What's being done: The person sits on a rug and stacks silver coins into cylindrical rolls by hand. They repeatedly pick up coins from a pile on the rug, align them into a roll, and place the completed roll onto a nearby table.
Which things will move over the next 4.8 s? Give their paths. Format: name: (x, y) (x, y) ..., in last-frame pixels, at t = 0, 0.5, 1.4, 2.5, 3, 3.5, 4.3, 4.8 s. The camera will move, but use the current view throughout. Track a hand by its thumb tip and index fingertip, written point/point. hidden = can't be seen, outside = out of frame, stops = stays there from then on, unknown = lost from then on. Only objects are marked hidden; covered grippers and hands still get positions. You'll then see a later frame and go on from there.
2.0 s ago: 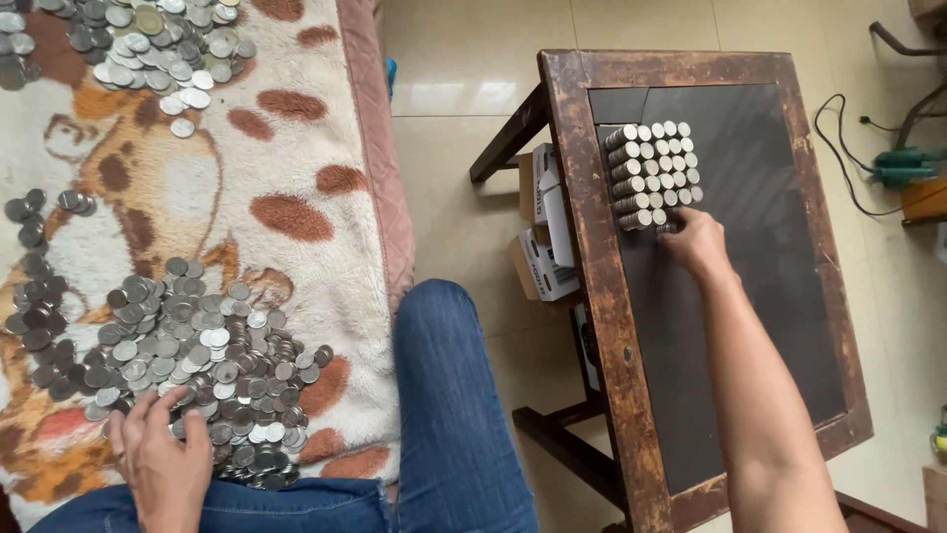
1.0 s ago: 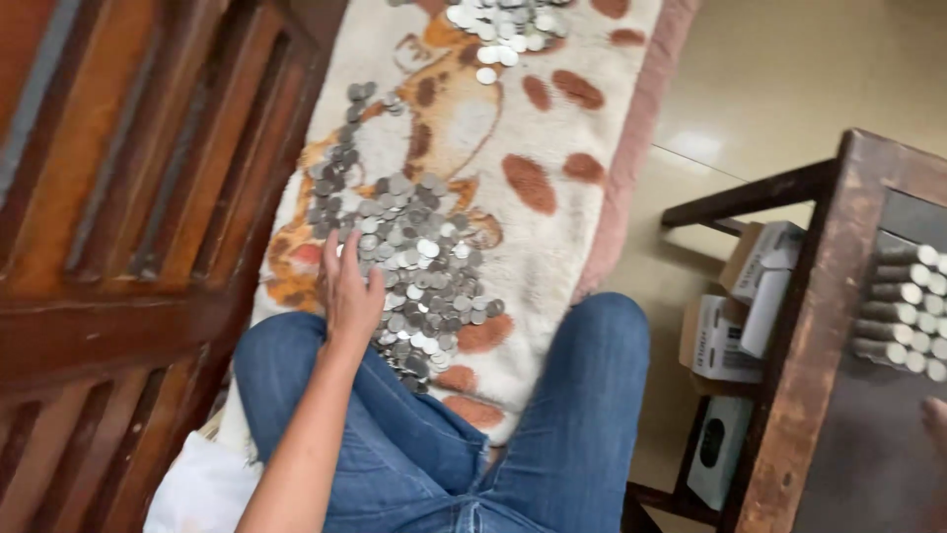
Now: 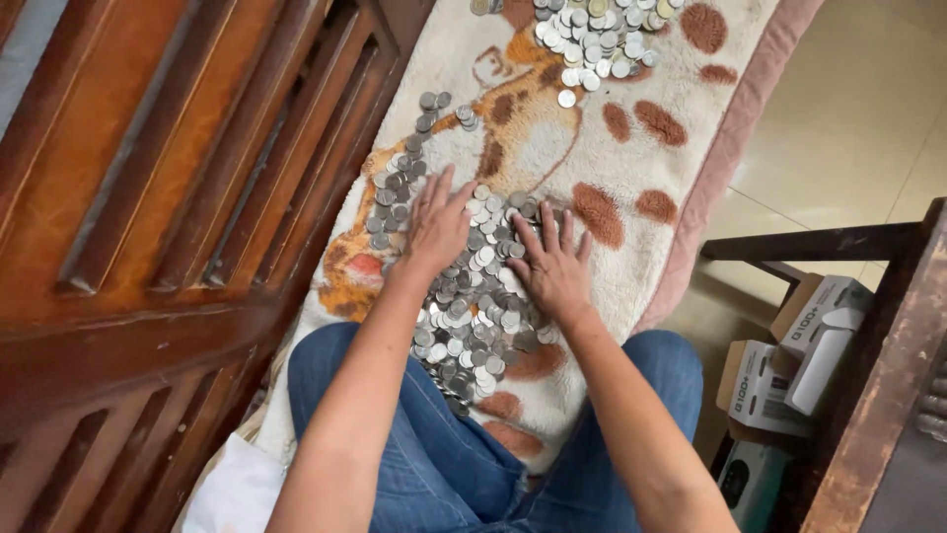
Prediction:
pile of loose silver coins: (476, 289) (480, 264) (488, 272) (489, 277) (490, 278) (488, 266) stops
left hand: (469, 212)/(477, 185) (479, 314)/(487, 294) (476, 292)/(480, 266) (428, 245)/(436, 229) (411, 259)/(418, 235) (443, 272)/(435, 252) (413, 289)/(422, 301) (412, 270)/(422, 295)
right hand: (506, 259)/(514, 216) (534, 285)/(520, 266) (529, 335)/(524, 325) (527, 242)/(534, 236) (552, 310)/(560, 294) (477, 321)/(523, 281) (458, 376)/(441, 339) (474, 334)/(491, 306)

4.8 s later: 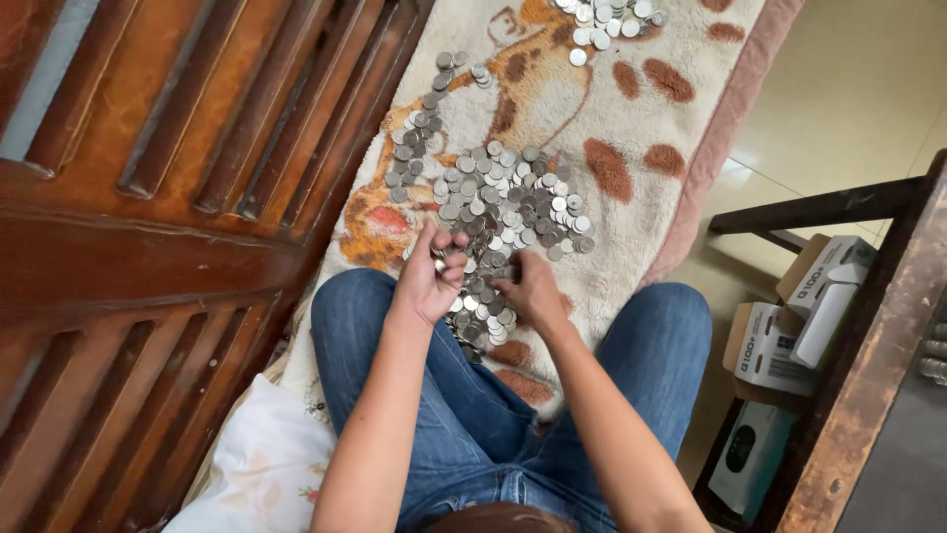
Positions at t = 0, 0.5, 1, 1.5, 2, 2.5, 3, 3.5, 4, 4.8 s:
handful of silver coins: (441, 261) (432, 276) (442, 271) (447, 276) (483, 311) (447, 292) (457, 279) (482, 290) (483, 295) (430, 277)
left hand: (431, 217)/(441, 240) (408, 221)/(427, 235) (437, 245)/(443, 247) (444, 249)/(454, 257) (486, 274)/(508, 271) (437, 269)/(459, 264) (448, 248)/(475, 237) (460, 263)/(497, 255) (470, 267)/(506, 251) (427, 256)/(437, 243)
right hand: (489, 288)/(505, 262) (533, 277)/(531, 254) (564, 258)/(559, 259) (566, 279)/(563, 255) (494, 294)/(485, 280) (492, 218)/(498, 219) (482, 257)/(470, 243) (512, 272)/(505, 257) (501, 284)/(500, 268) (506, 308)/(504, 285)

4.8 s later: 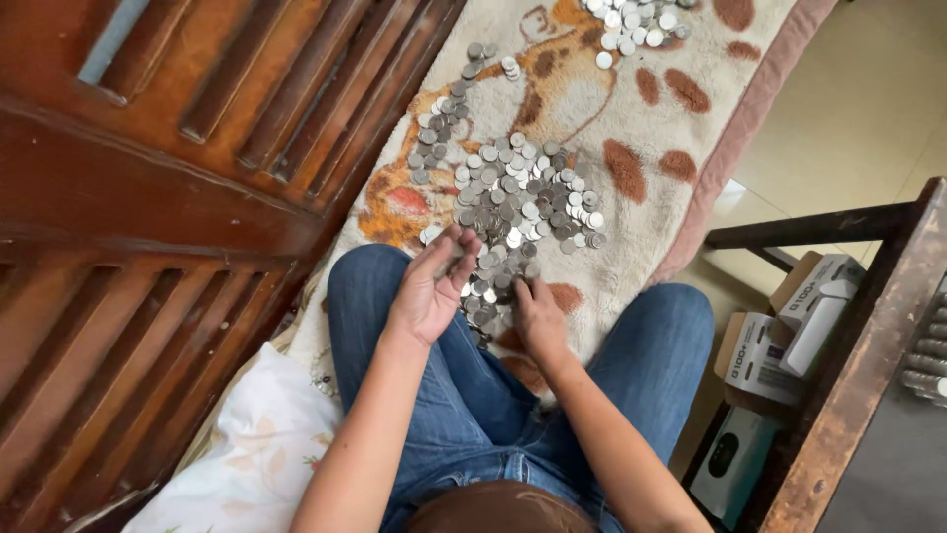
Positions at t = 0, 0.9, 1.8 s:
handful of silver coins: (450, 261) (499, 277) (518, 284)
left hand: (449, 239)/(458, 228) (508, 257)/(517, 243) (514, 244)/(547, 257)
right hand: (515, 300)/(515, 278) (554, 237)/(549, 226) (546, 278)/(548, 255)

